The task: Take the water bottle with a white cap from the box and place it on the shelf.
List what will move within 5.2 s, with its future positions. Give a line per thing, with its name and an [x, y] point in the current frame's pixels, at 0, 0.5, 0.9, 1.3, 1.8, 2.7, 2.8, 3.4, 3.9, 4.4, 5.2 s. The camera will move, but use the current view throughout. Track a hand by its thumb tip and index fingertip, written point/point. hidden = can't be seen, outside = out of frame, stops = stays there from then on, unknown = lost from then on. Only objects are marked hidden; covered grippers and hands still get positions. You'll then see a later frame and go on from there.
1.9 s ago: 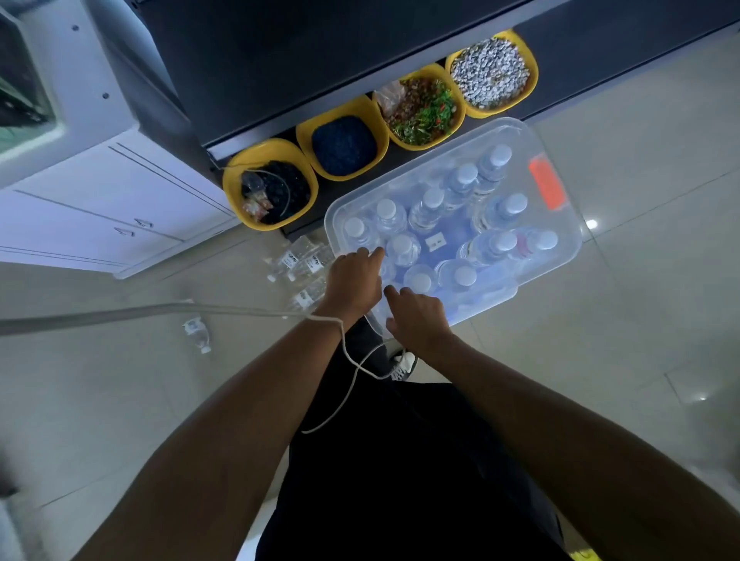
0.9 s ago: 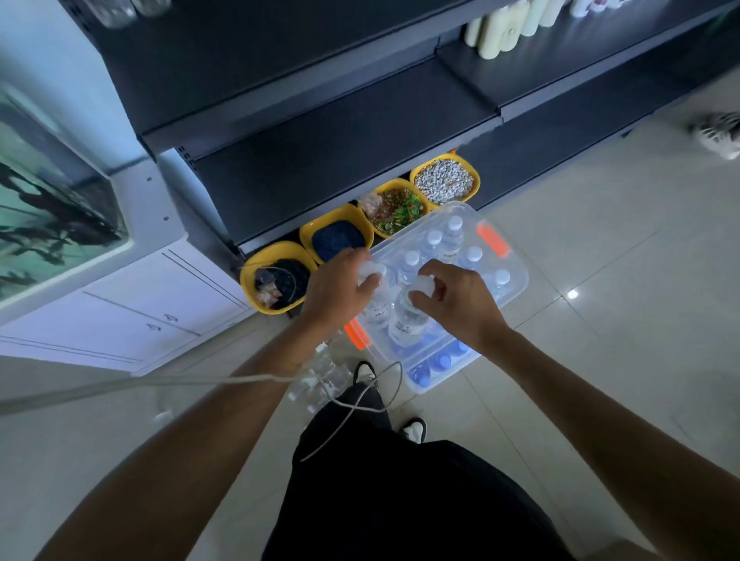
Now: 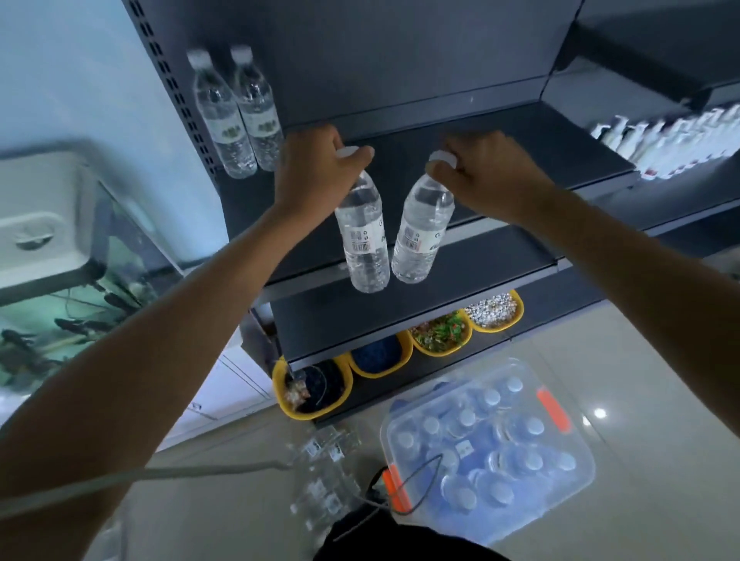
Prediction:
clear water bottle with white cap: [362, 226] [339, 161] [338, 149] [336, 144] [322, 131] [295, 108] [295, 107] [293, 104] [297, 117] stops
clear water bottle with white cap: [423, 222] [382, 163] [380, 149] [376, 144] [359, 126] [328, 104] [326, 98] [325, 99] [327, 109] stops
left hand: [370, 146]/[342, 168] [343, 86]/[320, 96] [352, 166]/[323, 153] [351, 186]/[321, 189] [328, 179]/[310, 179] [320, 177]/[311, 157] [321, 177]/[310, 153] [327, 181]/[304, 151] [345, 208]/[321, 184] [416, 413]/[393, 380] [410, 443]/[408, 422]
right hand: [431, 162]/[451, 171] [389, 98]/[389, 97] [381, 155]/[397, 113] [363, 177]/[383, 147] [343, 156]/[362, 152] [332, 169]/[340, 146] [330, 172]/[338, 141] [336, 172]/[343, 137] [382, 224]/[379, 195] [445, 430]/[438, 403] [446, 462]/[451, 441]

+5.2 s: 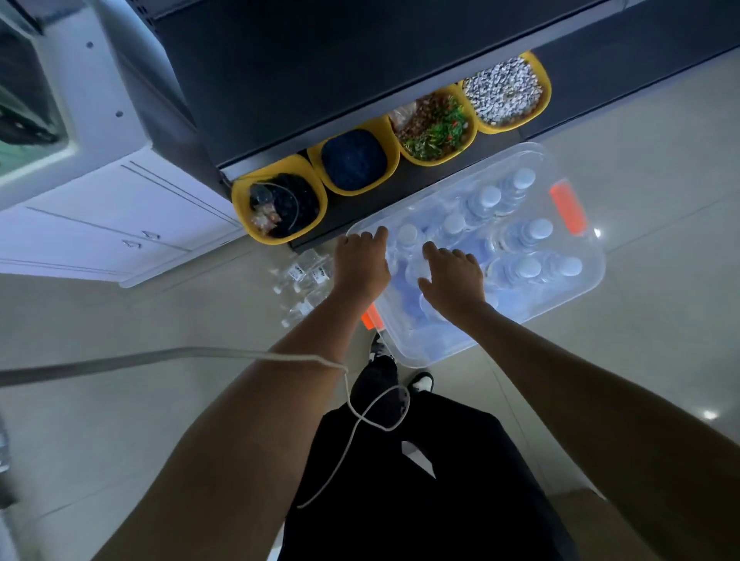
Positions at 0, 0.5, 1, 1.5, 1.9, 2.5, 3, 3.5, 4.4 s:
clear water bottle with white cap: hidden [396, 257] [471, 254] outside outside outside outside outside outside
clear water bottle with white cap: [421, 273] [433, 265] [588, 240] outside outside outside outside outside outside
left hand: [379, 256]/[377, 233] [397, 254]/[388, 234] [465, 226]/[447, 207] unknown
right hand: [422, 275]/[430, 251] [442, 266]/[459, 250] [635, 236]/[667, 206] unknown

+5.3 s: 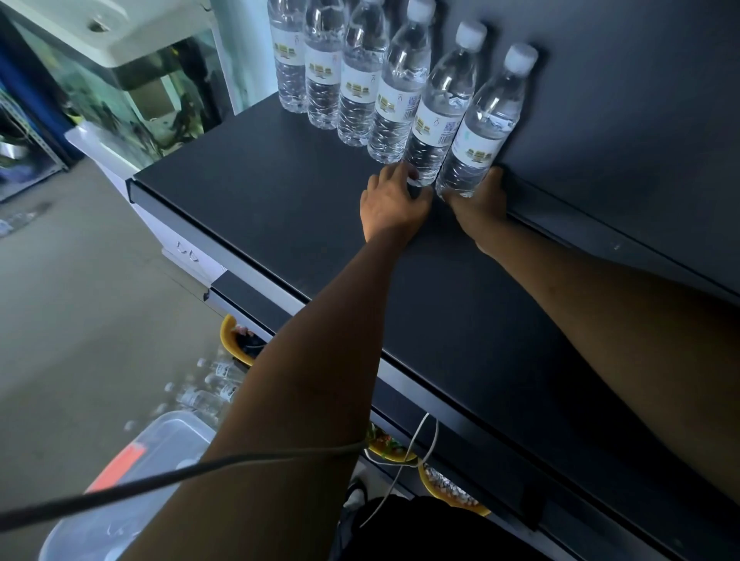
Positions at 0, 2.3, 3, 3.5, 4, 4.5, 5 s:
clear water bottle with white cap: [483, 127] hidden hidden [579, 152] stops
clear water bottle with white cap: hidden outside outside outside [306, 406] [515, 287] [524, 285]
clear water bottle with white cap: hidden outside outside outside [470, 394] [614, 314] [589, 306]
left hand: [425, 188]/[413, 177] outside outside outside [338, 356]/[281, 340] [604, 245]/[573, 232] [576, 238]/[613, 234]
right hand: [441, 189]/[476, 177] [235, 460]/[221, 454] outside outside [563, 380]/[546, 352] [693, 287]/[683, 275] [693, 277]/[669, 254]

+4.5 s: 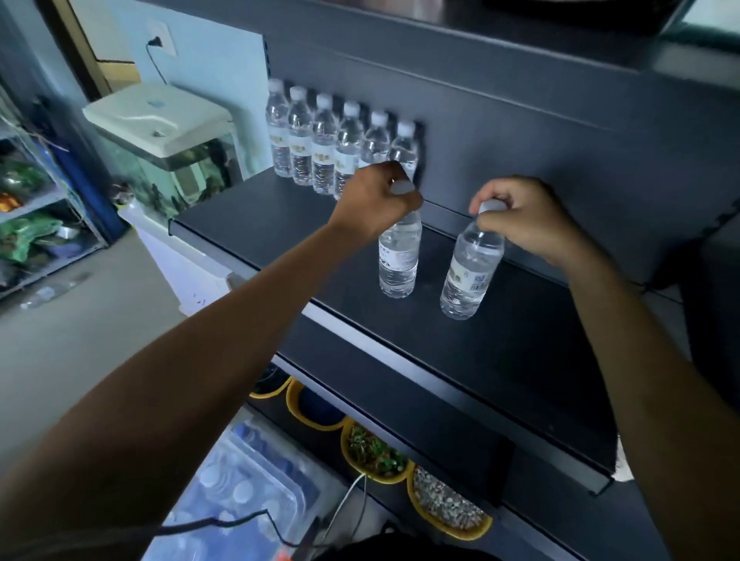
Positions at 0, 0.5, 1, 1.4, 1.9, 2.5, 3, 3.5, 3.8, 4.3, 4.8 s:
clear water bottle with white cap: [399, 243] [418, 252] [419, 246] [424, 244] [428, 242] [432, 221] [431, 195] [425, 187] stops
clear water bottle with white cap: [473, 264] [477, 270] [477, 266] [475, 264] [475, 262] [470, 229] [466, 205] [458, 199] stops
left hand: [417, 200]/[409, 199] [422, 208]/[445, 206] [429, 289]/[392, 260] [422, 274]/[398, 258] [423, 288]/[410, 255] [431, 257]/[407, 243] [426, 232]/[406, 230] [421, 220]/[398, 222] [410, 233]/[387, 232] [282, 350]/[257, 335] outside
right hand: [480, 224]/[471, 217] [497, 227]/[484, 217] [460, 278]/[496, 245] [468, 283]/[492, 249] [454, 302]/[477, 267] [441, 260]/[470, 251] [435, 239]/[452, 231] [441, 240]/[451, 235] [447, 246]/[465, 239] [305, 363]/[304, 338] [273, 542]/[263, 521]

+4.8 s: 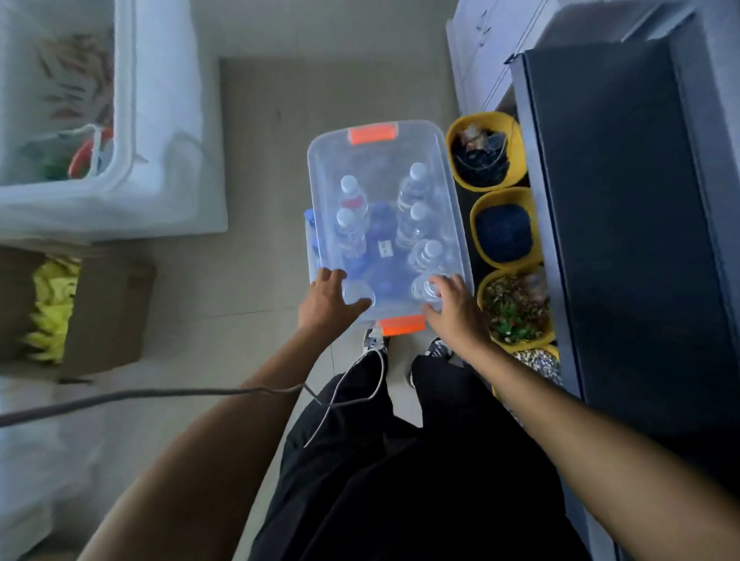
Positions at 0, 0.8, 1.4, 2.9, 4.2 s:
clear water bottle with white cap: [356, 295] [370, 289] [488, 202] outside outside
clear water bottle with white cap: [427, 289] [428, 288] [553, 239] outside outside
left hand: [367, 299]/[346, 277] [369, 294]/[364, 276] [512, 179]/[488, 150] outside outside
right hand: [431, 306]/[434, 285] [439, 294]/[439, 279] [586, 233]/[597, 210] outside outside

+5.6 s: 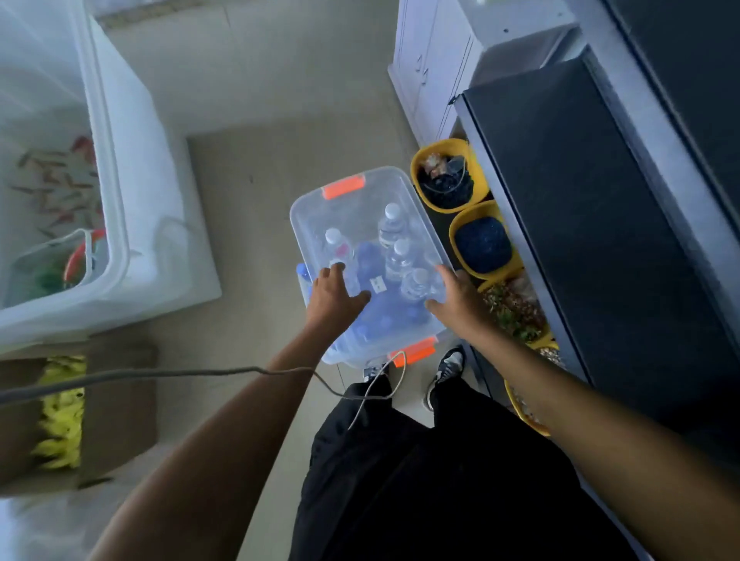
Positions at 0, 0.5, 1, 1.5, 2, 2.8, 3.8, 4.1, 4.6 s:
clear water bottle with white cap: [346, 278] [342, 281] [365, 268] [699, 86] outside outside outside outside outside
clear water bottle with white cap: [417, 285] [411, 282] [420, 271] outside outside outside outside outside outside
left hand: [367, 296]/[342, 272] [343, 272]/[335, 256] [371, 256]/[360, 243] outside outside outside outside outside outside
right hand: [429, 302]/[437, 271] [417, 286]/[423, 271] [432, 269]/[443, 261] outside outside outside outside outside outside

